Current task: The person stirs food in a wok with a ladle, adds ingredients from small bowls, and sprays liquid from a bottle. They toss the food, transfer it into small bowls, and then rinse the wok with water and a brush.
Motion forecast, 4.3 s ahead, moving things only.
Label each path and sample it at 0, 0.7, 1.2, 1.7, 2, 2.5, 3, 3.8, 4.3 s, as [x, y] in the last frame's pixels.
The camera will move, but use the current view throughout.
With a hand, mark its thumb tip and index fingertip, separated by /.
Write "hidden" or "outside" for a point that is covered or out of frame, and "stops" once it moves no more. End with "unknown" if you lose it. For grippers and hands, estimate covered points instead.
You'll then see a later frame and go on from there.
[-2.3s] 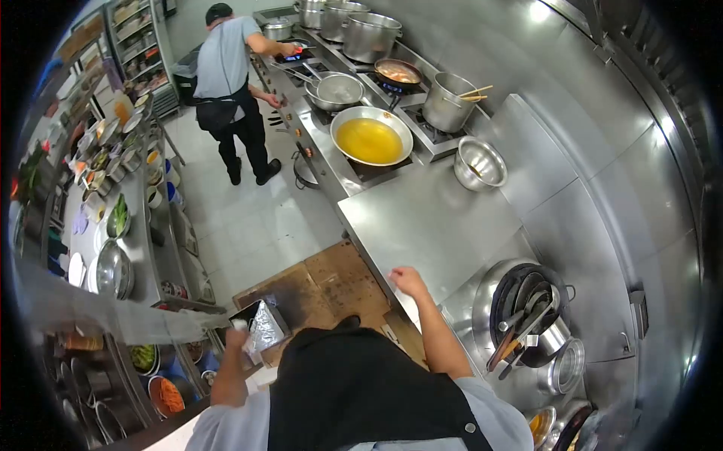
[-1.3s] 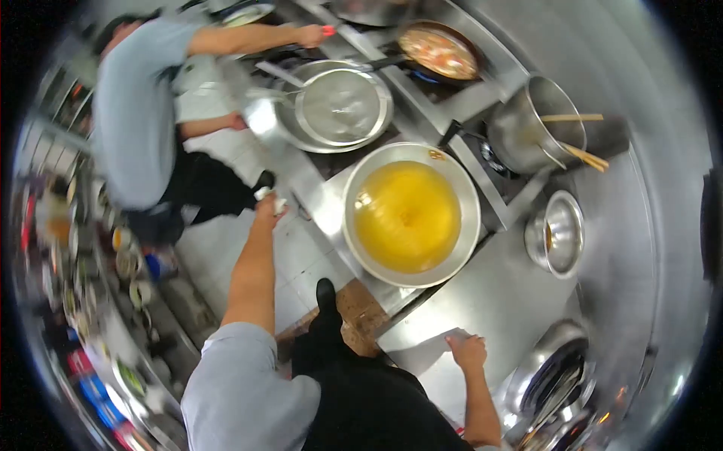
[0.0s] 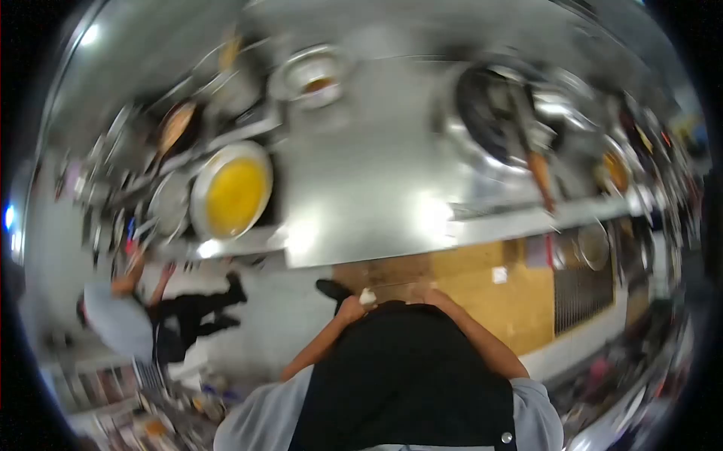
white cloth: [367, 298] [559, 280] [631, 269] [652, 262] [663, 215] [647, 157] [651, 156] [657, 161] [660, 174]
black wok: hidden [639, 130] [639, 130] [639, 130] [639, 130] [645, 134] [652, 137] [650, 137] [651, 147]
left hand: [372, 302]/[365, 296] [556, 287]/[559, 275] [630, 277]/[630, 271] [653, 269]/[650, 265] [665, 203]/[664, 211] [649, 153]/[648, 153] [651, 151]/[650, 154] [659, 157]/[657, 158] [661, 171]/[660, 171]
right hand: [409, 303]/[408, 292] [519, 363]/[512, 358] [525, 374]/[524, 374] [616, 355]/[612, 358] [651, 304]/[648, 304] [665, 245]/[663, 248] [671, 206]/[667, 204] [677, 185]/[675, 174] [673, 183]/[671, 173]

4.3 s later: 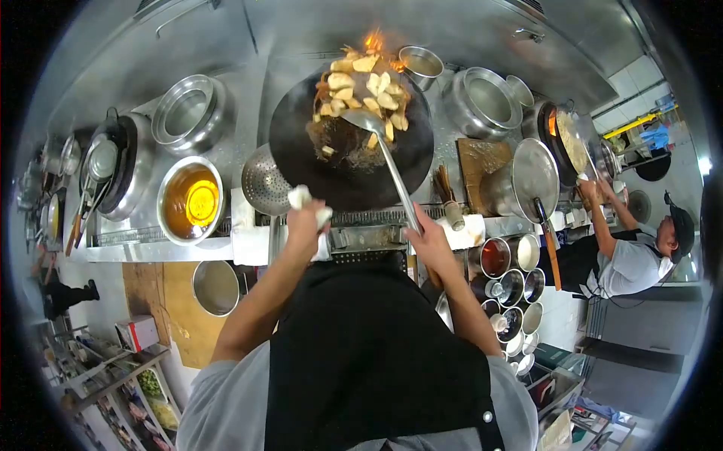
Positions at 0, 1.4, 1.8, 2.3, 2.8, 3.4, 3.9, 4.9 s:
white cloth: [307, 205] [408, 253] [510, 243] [520, 236] [522, 238] [522, 238] [531, 257] [487, 257]
black wok: [351, 140] [362, 112] stops
long steel ladle with wooden handle: [395, 180] [509, 283] [533, 293] [536, 293] [536, 289] [534, 288] [541, 295] [508, 290]
left hand: [321, 198]/[321, 198] [415, 262]/[415, 255] [513, 252]/[508, 242] [521, 243]/[517, 230] [524, 246]/[522, 233] [524, 244]/[522, 234] [527, 253]/[530, 250] [481, 265]/[485, 250]
right hand: [406, 227]/[415, 197] [491, 326]/[505, 307] [515, 318]/[529, 309] [521, 311]/[535, 302] [518, 310]/[533, 300] [519, 307]/[529, 299] [533, 309]/[532, 300] [517, 319]/[507, 301]

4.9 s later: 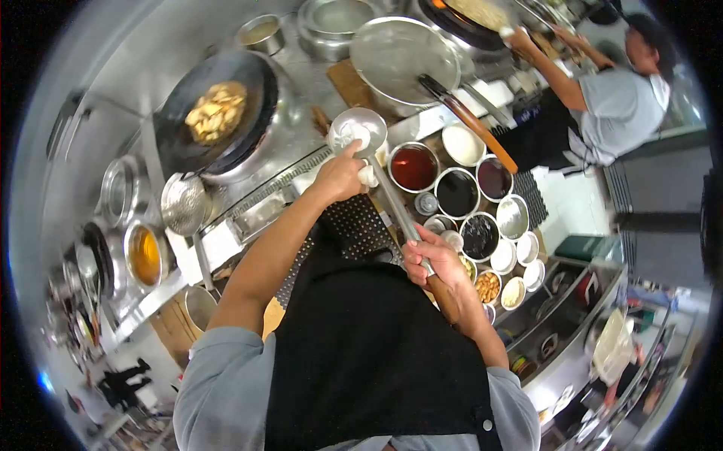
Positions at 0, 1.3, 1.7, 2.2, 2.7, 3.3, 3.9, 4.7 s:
white cloth: [368, 174] [165, 251] [184, 201] [193, 174] [186, 177] [174, 188] [174, 188] [192, 209]
black wok: [212, 113] [212, 113] [212, 113] [212, 112] [204, 121] [196, 123] [195, 126] [197, 114]
long steel ladle with wooden handle: [393, 203] [173, 150] [187, 118] [198, 113] [181, 183] [151, 213] [148, 212] [186, 156]
left hand: [364, 187]/[363, 167] [166, 245]/[168, 243] [173, 190]/[188, 190] [195, 165]/[198, 167] [188, 170]/[192, 171] [175, 180]/[179, 181] [175, 181]/[180, 183] [185, 200]/[195, 197]
right hand: [411, 239]/[400, 219] [212, 157]/[215, 149] [219, 133]/[223, 114] [240, 142]/[240, 116] [240, 200]/[235, 171] [211, 229]/[210, 194] [209, 228]/[208, 194] [246, 179]/[238, 151]

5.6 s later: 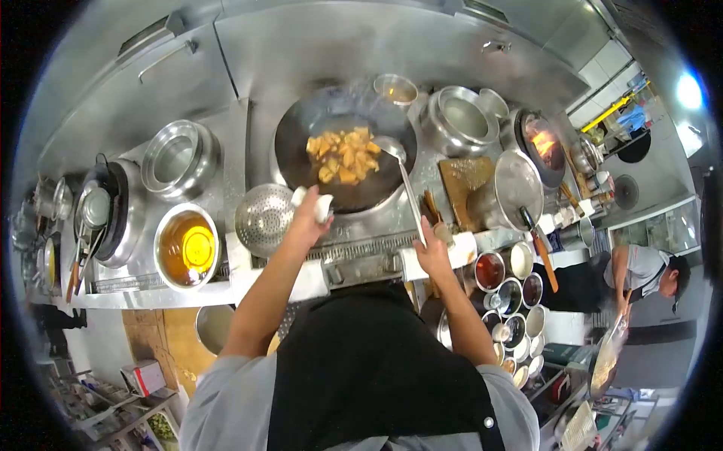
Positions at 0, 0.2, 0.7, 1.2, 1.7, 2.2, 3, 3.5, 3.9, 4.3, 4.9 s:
white cloth: [314, 203] [318, 207] [295, 233] [297, 257] [304, 241] [297, 262] [280, 254] [316, 223] [318, 203] [301, 248] [308, 215]
black wok: [345, 150] [343, 154] [335, 171] [334, 174] [339, 165] [345, 148] [345, 148] [345, 148] [343, 150] [335, 173] [345, 156]
long steel ladle with wooden handle: [410, 200] [379, 234] [368, 234] [373, 220] [374, 197] [376, 205] [376, 205] [376, 205] [368, 229] [367, 223] [378, 218]
left hand: [314, 190]/[322, 196] [327, 199]/[328, 201] [306, 226]/[306, 227] [307, 243]/[308, 244] [314, 230]/[315, 229] [303, 257]/[303, 256] [289, 253]/[288, 249] [303, 199]/[321, 210] [327, 198]/[327, 200] [312, 239]/[312, 239] [313, 209]/[314, 213]
right hand: [414, 243]/[422, 217] [400, 271]/[402, 242] [386, 271]/[390, 239] [385, 261]/[390, 229] [383, 242]/[390, 212] [404, 204]/[397, 193] [455, 180]/[441, 177] [402, 237]/[409, 205] [384, 268]/[388, 238] [385, 269]/[391, 238] [387, 273]/[397, 244]

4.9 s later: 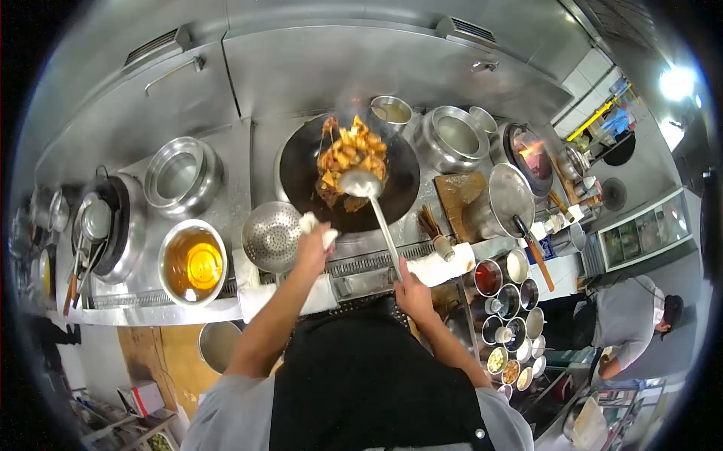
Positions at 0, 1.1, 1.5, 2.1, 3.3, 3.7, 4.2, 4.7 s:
white cloth: [319, 229] [329, 294] [353, 330] [409, 335] [257, 335] [265, 325] [362, 298] [409, 316]
black wok: [349, 174] [356, 219] [364, 248] stops
long steel ladle with wooden handle: [384, 231] [372, 288] [389, 324] [397, 321] [259, 314] [268, 302] [350, 299] [399, 291]
small dark spray bottle: [493, 306] [493, 306] [493, 306] [486, 304] [379, 286] [401, 274] [485, 306] [493, 308]
left hand: [324, 223]/[325, 227] [338, 288]/[339, 291] [357, 322]/[359, 323] [410, 328]/[413, 319] [266, 345]/[266, 329] [278, 337]/[277, 320] [373, 300]/[368, 291] [412, 311]/[412, 306]
right hand: [396, 281]/[404, 254] [419, 307]/[419, 289] [484, 313]/[506, 314] [480, 305]/[499, 301] [368, 290]/[375, 260] [385, 286]/[404, 255] [477, 305]/[496, 297] [451, 323]/[456, 303]

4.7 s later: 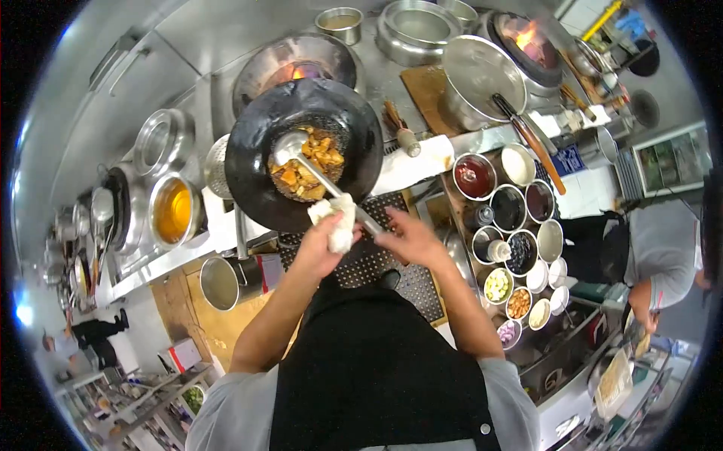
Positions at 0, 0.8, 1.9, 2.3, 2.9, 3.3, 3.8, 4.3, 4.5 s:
white cloth: [336, 220] [255, 170] [247, 183] [250, 150] [246, 137] [256, 136] [231, 152] [236, 167] [217, 168]
black wok: [304, 156] [291, 103] [281, 110] [286, 87] [282, 81] [288, 86] [278, 101] [282, 101] [269, 118]
long steel ladle with wooden handle: [337, 194] [342, 114] [319, 116] [316, 113] [334, 148] [314, 132] [303, 142] [345, 97] [359, 91]
left hand: [334, 213]/[343, 208] [261, 160]/[263, 162] [254, 171]/[254, 173] [255, 143]/[257, 144] [238, 123]/[256, 130] [259, 130]/[262, 132] [235, 146]/[239, 147] [245, 163]/[248, 165] [225, 165]/[227, 168]
right hand: [394, 228]/[401, 201] [347, 163]/[354, 142] [321, 147]/[323, 122] [320, 140]/[325, 119] [341, 180]/[340, 150] [313, 153]/[322, 132] [307, 170]/[311, 147] [319, 136]/[331, 109] [328, 134]/[342, 107]

